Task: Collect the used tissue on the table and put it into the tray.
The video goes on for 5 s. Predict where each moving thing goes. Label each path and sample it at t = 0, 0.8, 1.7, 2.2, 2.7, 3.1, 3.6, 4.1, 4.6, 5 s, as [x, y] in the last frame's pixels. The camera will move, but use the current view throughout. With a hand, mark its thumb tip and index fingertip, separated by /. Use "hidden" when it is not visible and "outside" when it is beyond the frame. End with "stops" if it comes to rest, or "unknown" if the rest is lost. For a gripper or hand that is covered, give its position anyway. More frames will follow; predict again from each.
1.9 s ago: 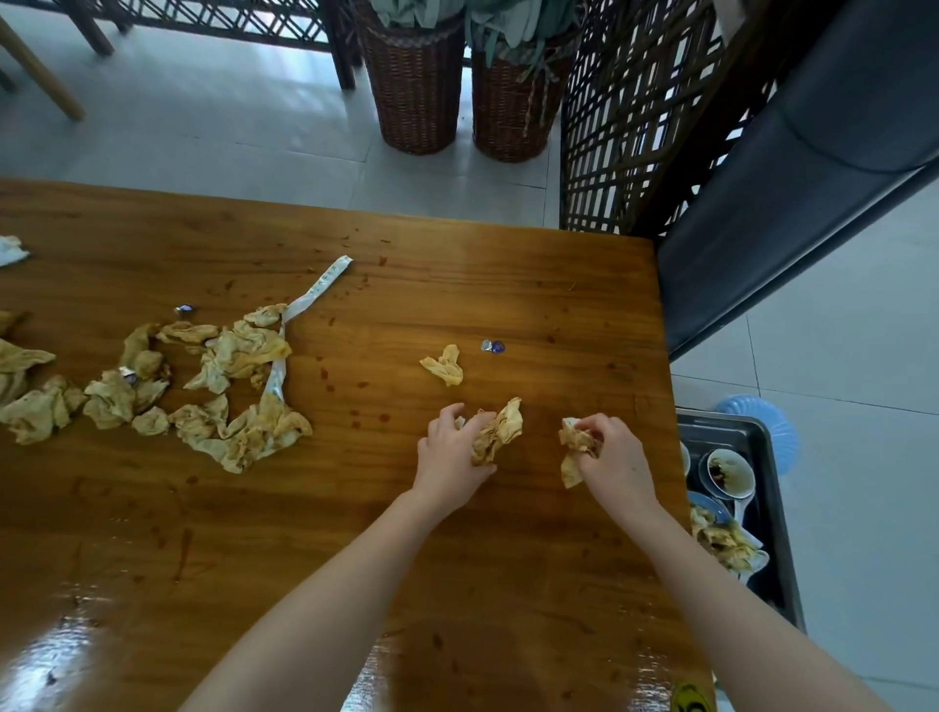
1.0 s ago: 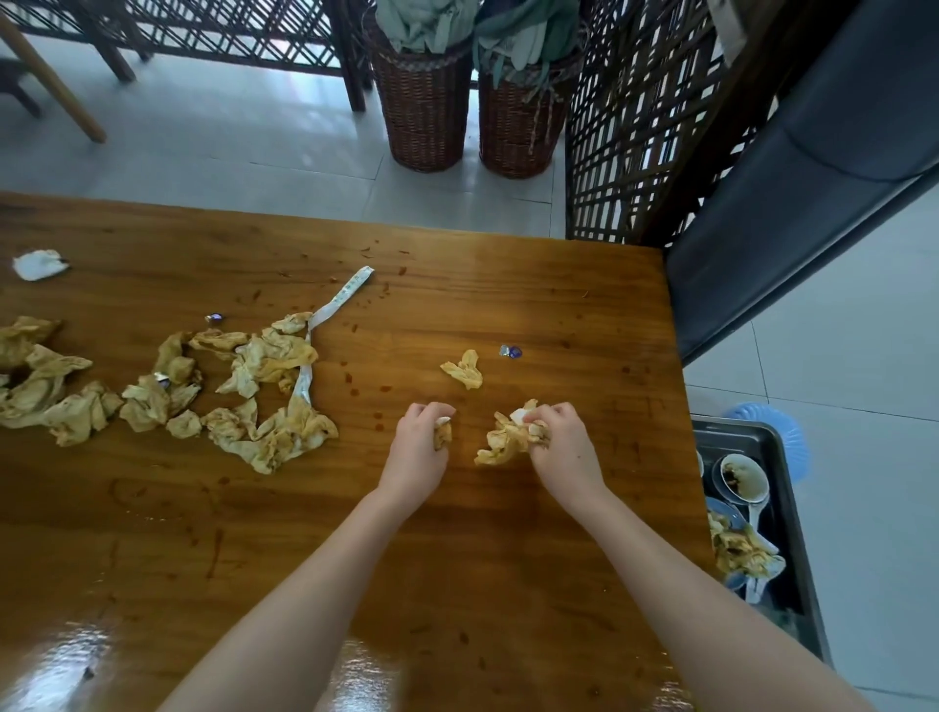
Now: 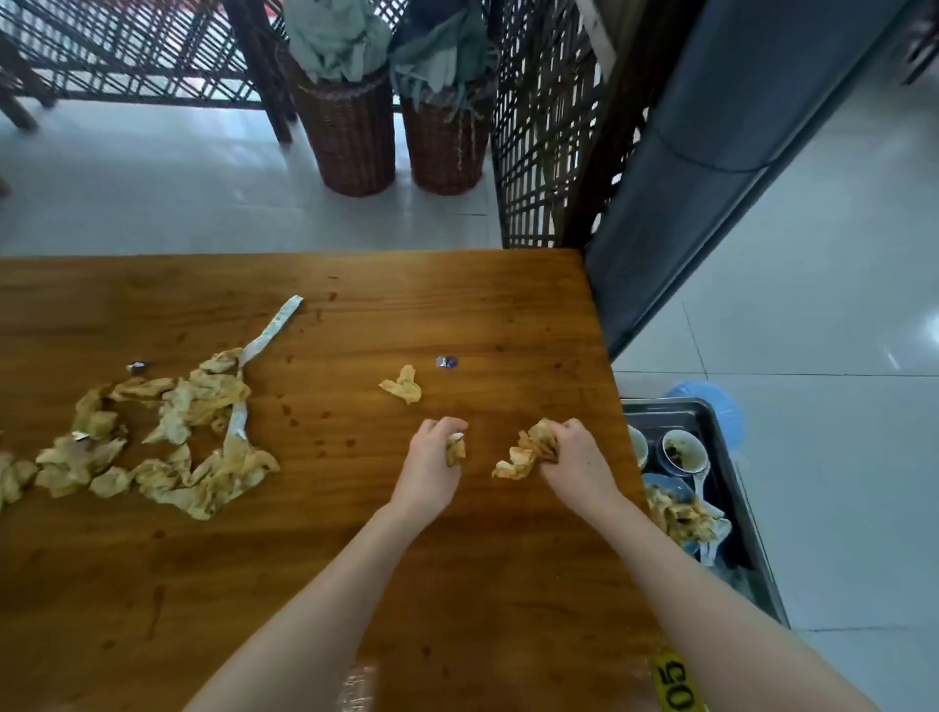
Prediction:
stained crumpled tissue wad: [541, 439] [747, 496] [743, 503] hidden hidden hidden hidden hidden hidden hidden
twisted stained tissue: [516, 461] [717, 500] [715, 500] [710, 501] hidden hidden hidden hidden hidden hidden
small stained tissue wad: [456, 448] [682, 471] [695, 477] hidden hidden hidden hidden hidden hidden hidden
left hand: [450, 460]/[466, 422] [680, 482]/[696, 456] [694, 484]/[690, 446] [653, 468]/[666, 454] [510, 447]/[518, 427] [374, 445]/[379, 424] [314, 431]/[317, 410] [304, 432]/[308, 412] stops
right hand: [545, 458]/[536, 442] [757, 519]/[740, 496] [746, 518]/[740, 486] [732, 491]/[722, 470] [606, 451]/[596, 428] [501, 414]/[491, 390] [440, 375]/[438, 356] [434, 373]/[436, 374] [438, 385]/[447, 381] [398, 385]/[403, 383]

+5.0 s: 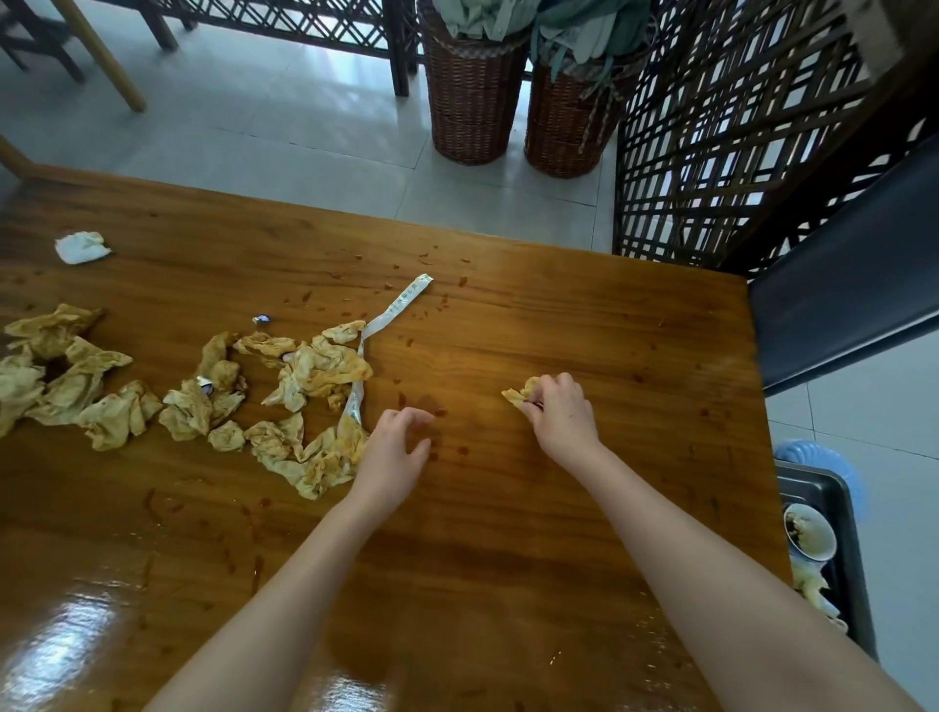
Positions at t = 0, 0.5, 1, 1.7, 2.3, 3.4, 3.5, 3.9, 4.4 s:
purple foil wrapper: hidden hidden hidden hidden hidden [375, 461] [380, 458] [365, 451] [378, 413]
small yellow tissue: [522, 393] [514, 409] [527, 455] [356, 458] hidden hidden hidden hidden hidden
large stained tissue clump: [321, 457] [321, 457] [321, 457] [321, 457] [316, 460] [356, 445] [365, 441] [359, 431] [375, 393]
long white paper wrapper: [376, 324] [376, 324] [376, 324] [376, 324] [376, 324] [418, 363] [426, 365] [422, 369] [462, 337]
small stained tissue piece: [266, 439] [266, 439] [266, 439] [266, 439] [266, 439] [318, 439] [326, 439] [349, 440] [361, 397]
left hand: [427, 436]/[433, 415] [400, 444]/[407, 423] [398, 506]/[404, 482] [247, 522]/[256, 495] [205, 483]/[218, 461] [288, 448]/[302, 430] [298, 454]/[308, 419] [335, 468]/[338, 408] [330, 440]/[332, 391]
right hand: [525, 398]/[531, 397] [517, 411]/[513, 405] [530, 456]/[525, 454] [359, 465]/[351, 456] [320, 472]/[341, 425] [376, 468]/[372, 444] [380, 466]/[375, 443] [363, 456]/[358, 440] [377, 417]/[369, 405]

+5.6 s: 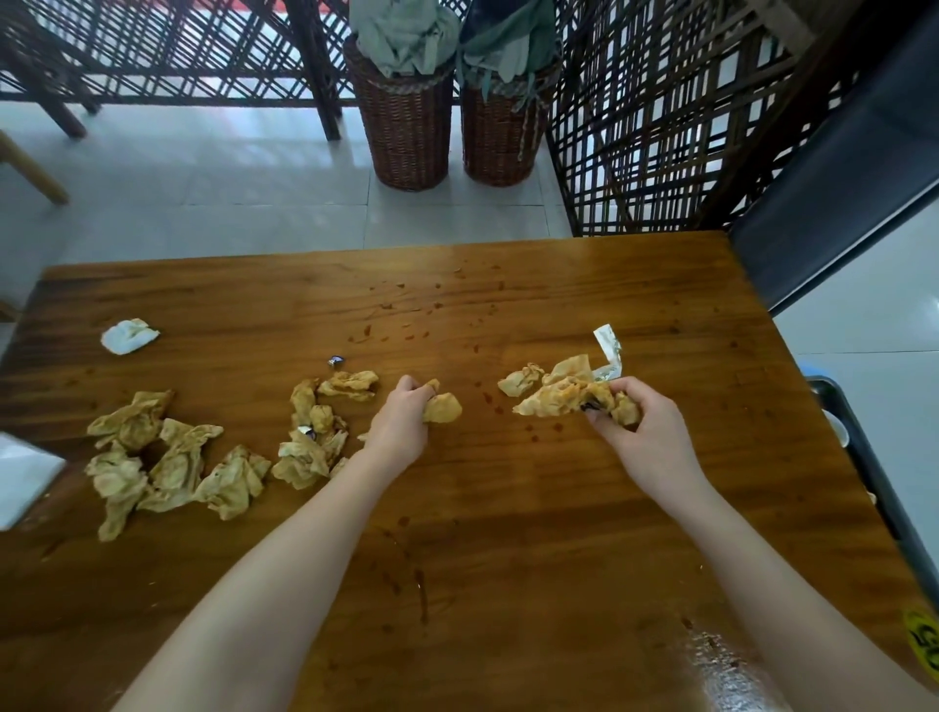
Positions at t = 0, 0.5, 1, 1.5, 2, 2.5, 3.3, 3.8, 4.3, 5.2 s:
purple foil wrapper: [591, 405] [607, 434] [734, 477] outside outside hidden hidden outside outside hidden
large stained tissue clump: [572, 393] [581, 415] [682, 444] [888, 537] outside outside [889, 492] [875, 498] [854, 494] [854, 494]
long white paper wrapper: [609, 352] [624, 375] [721, 404] [916, 496] outside outside [886, 464] [849, 459] stops
crumpled yellow-brown tissue: [437, 405] [424, 429] [518, 428] [718, 492] [894, 521] outside [877, 481] [882, 502] [858, 504] [858, 504]
left hand: [413, 417]/[433, 393] [394, 442]/[413, 415] [488, 446]/[509, 410] [693, 500]/[713, 476] [877, 525]/[896, 507] [936, 475]/outside [875, 477]/[881, 453] [896, 494]/[886, 449] [918, 466]/[907, 430] [778, 559]/[768, 510]
right hand: [583, 410]/[585, 394] [597, 435]/[602, 426] [707, 474]/[714, 449] outside outside outside outside outside/[936, 485] outside [877, 532]/[852, 494]

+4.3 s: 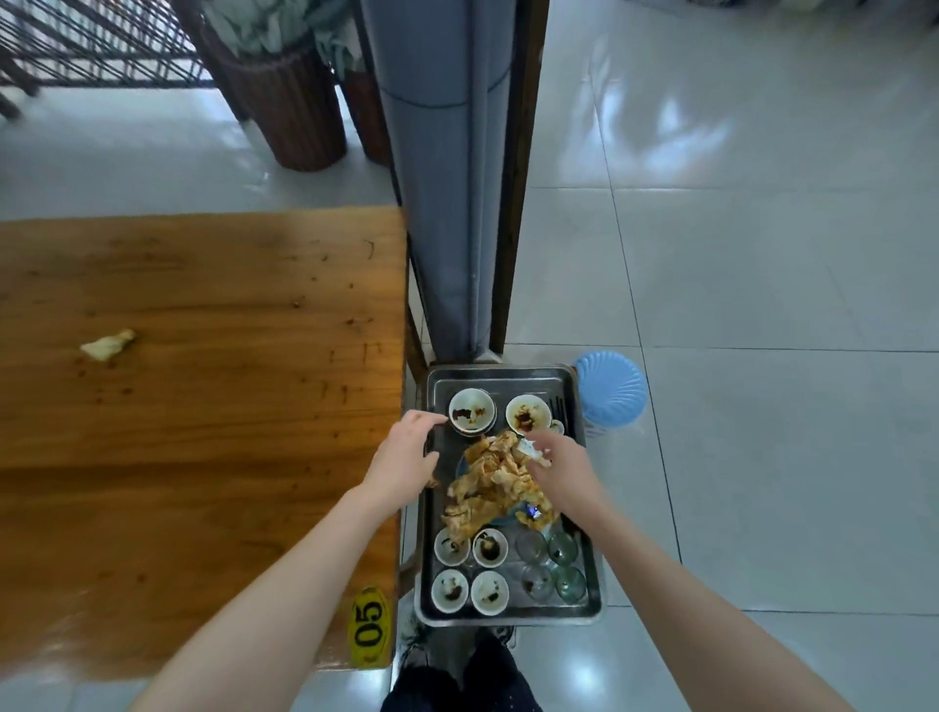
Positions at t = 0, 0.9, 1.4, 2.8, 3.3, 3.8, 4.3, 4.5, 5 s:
small stained tissue piece: [107, 346] [107, 346] [107, 346] [98, 353] [128, 360] [42, 361] outside outside hidden
left hand: [435, 448]/[446, 412] [132, 517]/[149, 471] [38, 530]/[52, 484] outside outside outside outside outside outside
right hand: [528, 460]/[524, 434] [245, 500]/[251, 463] [152, 493]/[151, 456] [73, 361]/[74, 340] [119, 357]/[107, 348] [20, 353]/[20, 343] outside outside outside

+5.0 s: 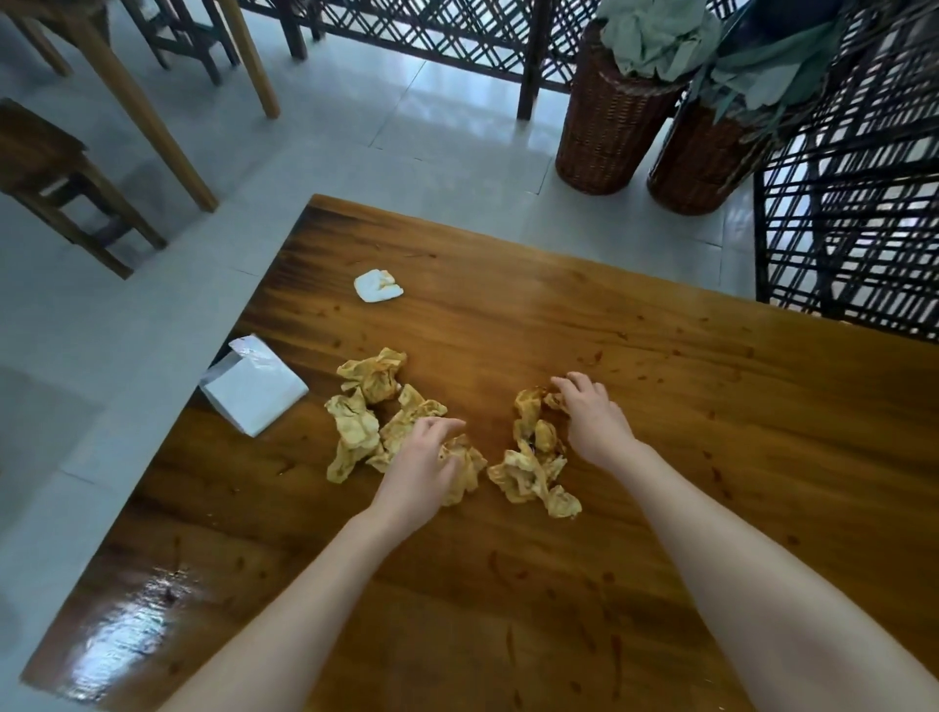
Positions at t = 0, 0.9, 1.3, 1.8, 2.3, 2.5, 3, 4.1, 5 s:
narrow brown-stained tissue: [555, 401] [626, 477] [657, 510] [667, 528] [685, 531] [735, 558] outside outside outside
stained tissue clump with foil bit: [533, 471] [547, 474] [552, 476] [549, 486] [600, 493] [661, 521] outside outside outside
left hand: [457, 450]/[464, 418] [536, 509]/[547, 431] [540, 501]/[559, 445] [530, 490]/[546, 474] [580, 502]/[599, 484] [639, 525]/[662, 511] [880, 708]/[911, 697] outside outside
right hand: [584, 423]/[557, 372] [655, 503]/[628, 473] [683, 532]/[661, 506] [696, 556]/[674, 528] [718, 569]/[698, 535] [779, 601]/[756, 563] outside outside outside

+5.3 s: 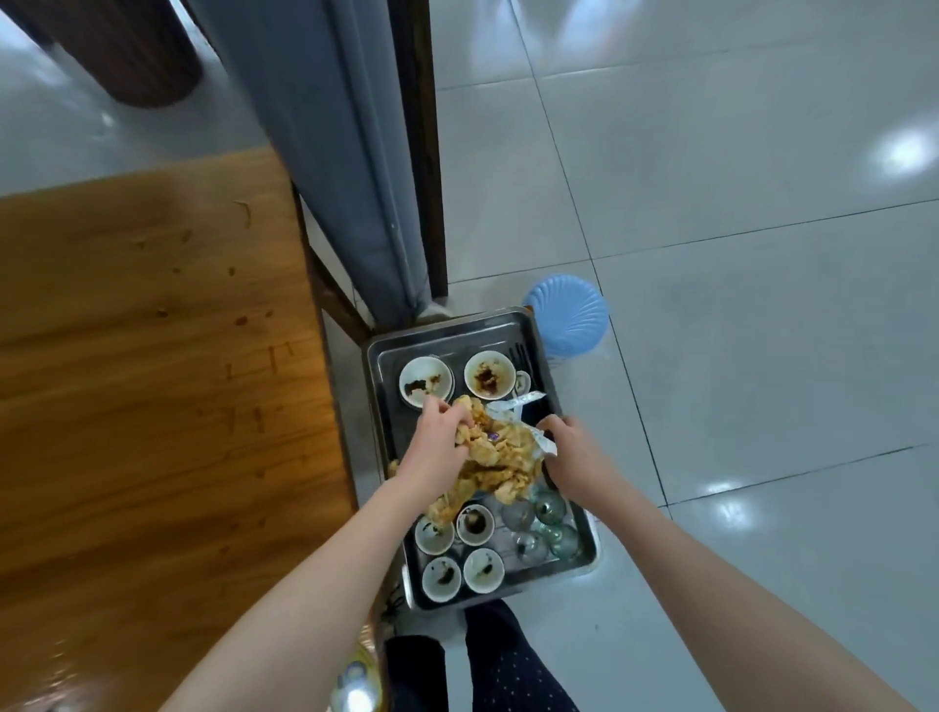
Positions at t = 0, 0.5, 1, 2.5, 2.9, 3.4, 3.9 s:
stained tissue clump with foil bit: [471, 430] [476, 429] [439, 475] hidden hidden hidden hidden
left hand: [461, 443]/[474, 428] [479, 446]/[482, 412] [375, 468]/[377, 427] outside outside outside outside
right hand: [551, 451]/[539, 429] [558, 426]/[541, 402] [509, 443]/[489, 412] outside outside outside outside

